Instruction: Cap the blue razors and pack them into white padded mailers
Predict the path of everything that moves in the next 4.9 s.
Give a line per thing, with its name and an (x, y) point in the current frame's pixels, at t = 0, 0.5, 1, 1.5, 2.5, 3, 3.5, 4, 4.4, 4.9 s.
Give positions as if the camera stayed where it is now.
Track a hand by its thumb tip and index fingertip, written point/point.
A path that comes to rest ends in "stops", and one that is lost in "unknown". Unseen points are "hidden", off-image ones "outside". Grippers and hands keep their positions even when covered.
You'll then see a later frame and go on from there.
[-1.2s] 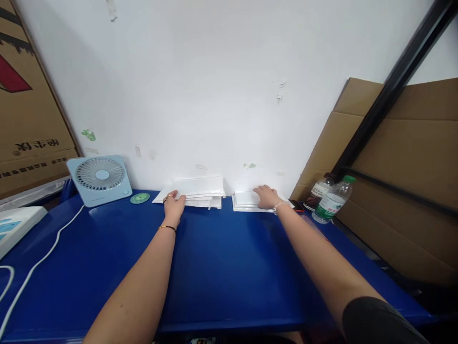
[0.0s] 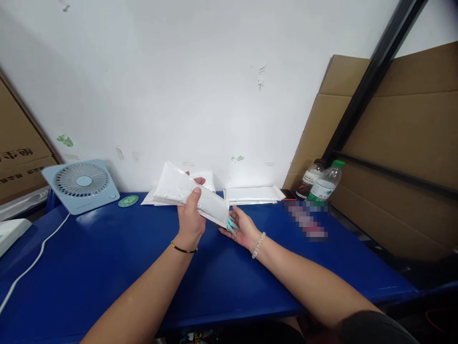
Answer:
white padded mailer: (192, 194) (195, 196) (178, 194) (176, 192) (200, 207) (174, 196) (161, 209) (147, 222) stops
bunch of blue razors: (232, 225) (234, 218) (239, 221) (225, 231) (224, 236) (225, 228) (235, 231) (244, 229) (239, 235) (237, 239)
left hand: (198, 189)/(187, 174) (192, 188)/(183, 176) (178, 180)/(172, 172) (183, 179)/(180, 170) (176, 191)/(184, 185) (165, 183)/(171, 178) unknown
right hand: (233, 206)/(225, 213) (232, 203)/(235, 218) (248, 206)/(255, 220) (235, 215)/(239, 217) (222, 228)/(221, 222) (227, 228)/(229, 226) (252, 213)/(251, 212) (268, 244)/(256, 228) (252, 219)/(249, 215) (243, 216)/(243, 217)

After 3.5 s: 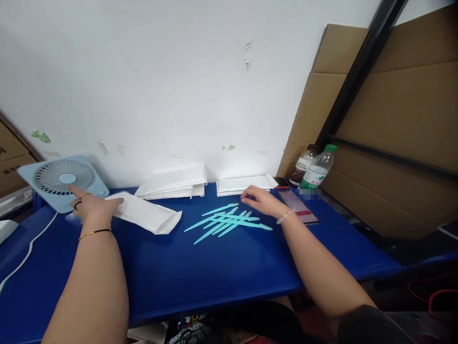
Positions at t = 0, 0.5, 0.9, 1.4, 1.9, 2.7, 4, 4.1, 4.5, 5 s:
white padded mailer: (150, 203) (136, 218) stops
bunch of blue razors: (226, 222) (234, 219) (227, 224) (220, 229) stops
right hand: (243, 203)/(242, 202) (259, 232)/(247, 217) (243, 209)/(241, 205) (235, 206)/(235, 207) (230, 209)/(230, 208) (239, 209)/(234, 205) (239, 204)/(240, 204) (241, 207)/(240, 205) (239, 222)/(239, 220) (239, 202)/(241, 203)

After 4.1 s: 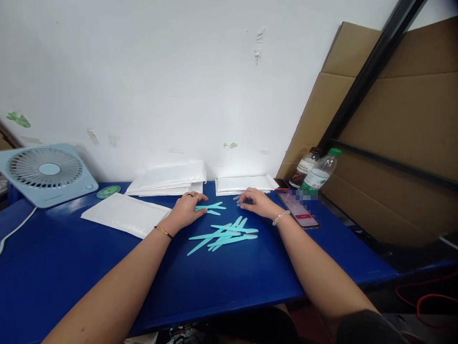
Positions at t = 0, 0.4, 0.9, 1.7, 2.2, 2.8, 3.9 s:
left hand: (205, 209)/(207, 203) (211, 207)/(211, 202) (208, 208)/(208, 212) (214, 212)/(214, 213) (210, 210)/(214, 203) (226, 231)/(223, 228) (204, 210)/(201, 211)
right hand: (241, 208)/(240, 206) (239, 224)/(239, 221) (240, 203)/(241, 203) (228, 210)/(229, 211) (247, 207)/(245, 200) (247, 235)/(246, 228) (244, 196)/(246, 198)

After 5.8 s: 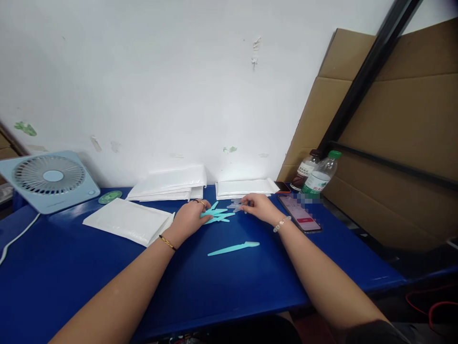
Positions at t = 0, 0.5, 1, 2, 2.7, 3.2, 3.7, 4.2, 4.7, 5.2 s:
blue razor: (233, 248) (228, 243) (225, 216) (224, 215) (222, 211) (218, 239) (222, 246) stops
blue razor: hidden hidden hidden hidden hidden hidden hidden (215, 213) (220, 215) (221, 230)
clear razor cap: (252, 244) (244, 236) (239, 212) (234, 211) (242, 204) (233, 225) (236, 229) stops
clear razor cap: hidden hidden hidden hidden hidden hidden hidden (244, 211) (237, 211) (234, 228)
left hand: (212, 216)/(209, 213) (229, 236)/(223, 242) (224, 219)/(221, 228) (223, 217)/(220, 225) (223, 214)/(219, 222) (227, 235)/(224, 243) (208, 221)/(207, 222) (212, 218)/(212, 220) (211, 218)/(212, 221) (220, 228)/(217, 230)
right hand: (241, 209)/(242, 207) (243, 241)/(243, 238) (240, 215)/(235, 210) (238, 208)/(236, 209) (247, 202)/(246, 200) (240, 224)/(237, 222) (251, 210)/(246, 210) (249, 215)/(246, 214) (242, 212)/(237, 212) (237, 225)/(234, 224)

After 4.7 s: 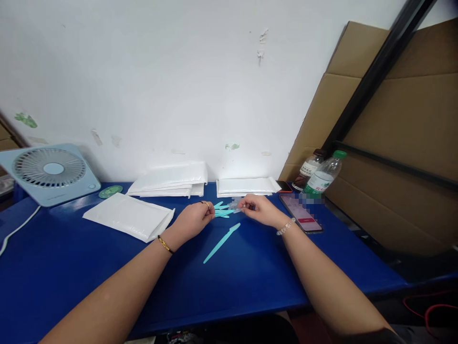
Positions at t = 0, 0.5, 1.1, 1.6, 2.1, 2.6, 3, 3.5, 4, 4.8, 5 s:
blue razor: (220, 212) (221, 228) (214, 233) stops
blue razor: hidden hidden (213, 207) (218, 207) (220, 227) (215, 230) (215, 230) (215, 230) (215, 230) hidden hidden
blue razor: hidden hidden hidden hidden hidden (213, 210) (216, 208) (218, 206) (223, 218) (220, 234) (220, 234)
clear razor cap: (238, 209) (234, 226) (232, 223) (232, 223) hidden hidden hidden hidden hidden hidden hidden
clear razor cap: hidden hidden (237, 204) (233, 204) (234, 222) hidden hidden hidden hidden hidden hidden
clear razor cap: hidden hidden hidden hidden hidden (234, 202) (242, 197) (237, 201) (235, 201) hidden hidden
left hand: (211, 215)/(212, 218) (220, 226)/(217, 227) (206, 213)/(205, 214) (210, 210)/(208, 212) (217, 223)/(214, 224) (207, 216)/(206, 217) (211, 213)/(208, 215) (213, 212)/(210, 213) (218, 219)/(214, 220) (209, 210)/(206, 213) (210, 209)/(207, 211)
right hand: (242, 210)/(238, 210) (238, 223)/(235, 222) (242, 209)/(240, 210) (237, 205)/(236, 208) (238, 217)/(236, 219) (238, 209)/(236, 210) (243, 197)/(241, 195) (239, 196)/(243, 201) (240, 196)/(242, 201) (245, 202)/(246, 203) (242, 204)/(241, 205)

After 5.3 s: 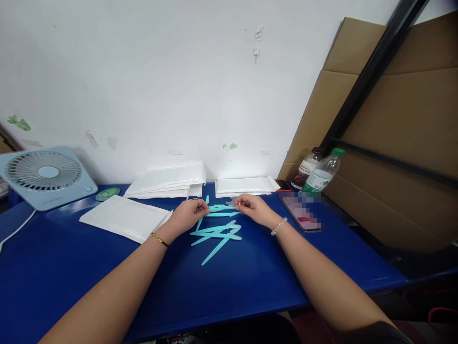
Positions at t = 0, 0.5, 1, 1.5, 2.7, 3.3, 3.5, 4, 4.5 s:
blue razor: (217, 207) (218, 213) (220, 225) (220, 225) hidden hidden hidden hidden hidden
blue razor: hidden hidden (207, 209) (209, 208) (213, 201) (218, 201) (218, 204) (222, 222) hidden
clear razor cap: hidden hidden (234, 201) (235, 199) (241, 194) (238, 198) (236, 203) hidden hidden
left hand: (210, 211)/(206, 214) (214, 214)/(210, 218) (204, 214)/(198, 215) (200, 208)/(197, 211) (200, 201)/(197, 212) (201, 200)/(195, 211) (204, 202)/(198, 213) (203, 220)/(201, 220) (203, 209)/(199, 210)
right hand: (237, 207)/(236, 207) (234, 212)/(233, 212) (239, 205)/(236, 206) (241, 202)/(237, 200) (246, 194)/(245, 192) (245, 202)/(245, 198) (242, 206)/(242, 202) (234, 204)/(231, 203) (235, 199)/(233, 200)

